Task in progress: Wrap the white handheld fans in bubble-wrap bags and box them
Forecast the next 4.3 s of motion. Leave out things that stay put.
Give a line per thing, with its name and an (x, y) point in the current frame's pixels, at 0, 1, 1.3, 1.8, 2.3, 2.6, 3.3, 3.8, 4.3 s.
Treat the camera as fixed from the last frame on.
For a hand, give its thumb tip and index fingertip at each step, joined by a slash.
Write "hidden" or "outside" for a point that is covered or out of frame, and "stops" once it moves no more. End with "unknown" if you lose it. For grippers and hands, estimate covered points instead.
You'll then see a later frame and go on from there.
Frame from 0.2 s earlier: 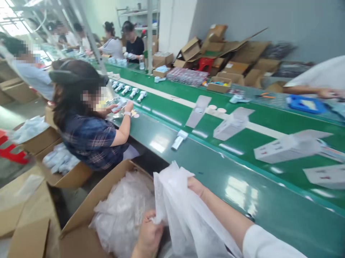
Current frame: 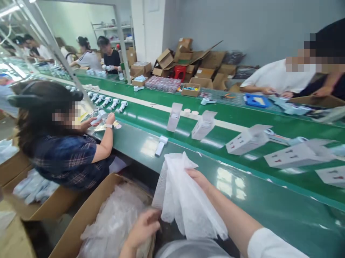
stack of bubble-wrap bags: (186, 197) (206, 166) (218, 162) stops
white handheld fan: (161, 145) (168, 140) (204, 146) (276, 180) (279, 204) (293, 208) (303, 227) (296, 231) (315, 224)
bubble-wrap bag: hidden hidden hidden (230, 172) (248, 175) (263, 169) (296, 181) (298, 194) (295, 196)
left hand: (155, 212)/(157, 204) (169, 148)/(163, 147) (207, 156)/(201, 159) (248, 198)/(238, 187) (250, 182)/(253, 187) (268, 184)/(273, 187) (304, 214)/(317, 223) (315, 217)/(324, 222) (296, 209)/(305, 211)
right hand: (181, 174)/(175, 173) (207, 176)/(205, 165) (226, 168)/(220, 165) (276, 181)/(270, 181) (281, 202)/(261, 191) (286, 199)/(277, 195) (312, 222)/(308, 223) (306, 227)/(301, 225) (336, 235)/outside

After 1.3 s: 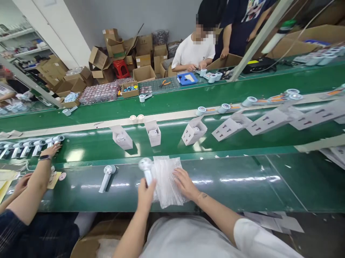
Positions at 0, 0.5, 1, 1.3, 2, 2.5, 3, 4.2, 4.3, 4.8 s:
white handheld fan: (147, 171) (208, 180) (216, 207) (226, 206) (237, 218) (235, 221) (239, 224) (170, 167) stops
white handheld fan: (107, 178) (107, 178) (107, 178) (107, 178) (107, 178) (107, 178) (107, 178) (117, 169) (117, 169) (264, 208)
bubble-wrap bag: hidden (181, 178) (193, 177) (198, 170) (221, 172) (225, 187) (222, 196) (169, 167) stops
left hand: (154, 180)/(151, 183) (200, 203)/(191, 191) (195, 185)/(199, 188) (204, 187)/(209, 186) (233, 208)/(242, 212) (240, 209)/(246, 210) (225, 213)/(231, 210) unknown
right hand: (175, 179)/(173, 174) (209, 179)/(207, 177) (216, 205)/(205, 191) (220, 197)/(215, 190) (241, 208)/(240, 205) (240, 214)/(237, 208) (253, 230)/(264, 243) (183, 190)/(179, 183) (189, 188)/(186, 185) (252, 198)/(250, 198)

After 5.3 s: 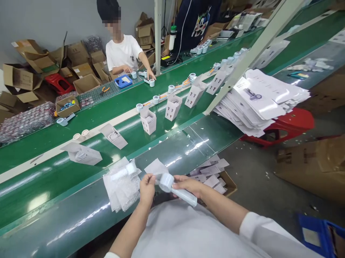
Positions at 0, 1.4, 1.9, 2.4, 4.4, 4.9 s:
white handheld fan: (177, 189) (157, 172) hidden hidden hidden hidden
bunch of white product boxes: hidden hidden hidden (192, 156) hidden (150, 134)
bunch of white product boxes: hidden hidden hidden (208, 164) (337, 196) (175, 123)
left hand: (156, 178)/(158, 180) (155, 169)/(151, 161) unknown
right hand: (171, 186)/(168, 182) (163, 169)/(165, 174) (192, 177)/(188, 173) (214, 163)/(214, 161) outside/(342, 193) (210, 132)/(200, 128)

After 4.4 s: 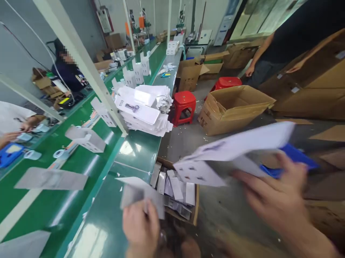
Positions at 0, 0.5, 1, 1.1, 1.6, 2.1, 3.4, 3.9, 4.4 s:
bunch of white product boxes: hidden (90, 198) (79, 198) (83, 210) stops
bunch of white product boxes: (229, 158) (107, 166) (106, 168) (96, 179) stops
bunch of white product boxes: hidden hidden hidden hidden (177, 186) (172, 189) (172, 193) (169, 195) (174, 189)
bunch of white product boxes: hidden hidden hidden hidden (191, 192) (186, 195) hidden (183, 201) hidden
right hand: (237, 177)/(223, 176) (119, 174)/(107, 177) (137, 185)/(123, 188) (166, 167)/(159, 166) (188, 186)/(186, 181) (181, 186)/(178, 180) unknown

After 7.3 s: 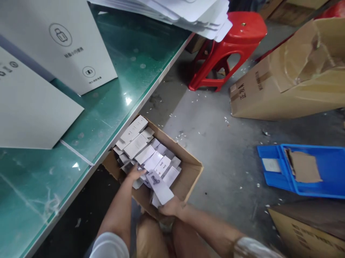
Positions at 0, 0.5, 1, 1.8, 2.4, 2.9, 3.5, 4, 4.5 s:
bunch of white product boxes: hidden hidden (233, 210) hidden outside stops

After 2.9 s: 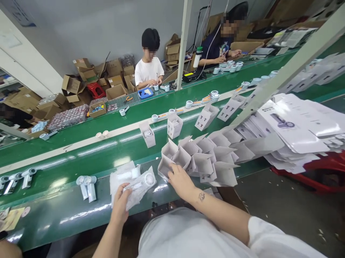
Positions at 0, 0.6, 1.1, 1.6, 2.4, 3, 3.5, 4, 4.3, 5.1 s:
white handheld fan: (139, 185) (135, 176) (152, 174) (160, 177) (118, 138) (122, 137) stops
white handheld fan: (91, 188) (91, 188) (91, 188) (91, 188) (93, 183) (95, 180) (102, 188) (153, 213) (151, 216) (128, 192)
bubble-wrap bag: (139, 187) (135, 176) (152, 174) (160, 177) (118, 138) (122, 137) stops
white product box: (167, 166) (158, 178) (154, 173) (161, 177) (119, 139) (123, 139) stops
white product box: (171, 150) (171, 150) (171, 150) (171, 150) (165, 152) (148, 170) stops
left hand: (131, 188)/(129, 185) (126, 174)/(125, 172) (149, 173)/(145, 170) (157, 197)/(162, 180) (121, 144)/(122, 144) (102, 174)/(99, 174) (101, 190)/(101, 194) (132, 193)/(133, 193) (133, 195)/(135, 190) (122, 164)/(120, 165)
right hand: (168, 178)/(167, 177) (156, 190)/(155, 183) (155, 186)/(156, 178) (162, 187)/(159, 175) (168, 163)/(164, 163) (155, 178)/(148, 177) (121, 194)/(123, 195) (147, 210)/(147, 205) (148, 219)/(141, 205) (121, 195)/(128, 170)

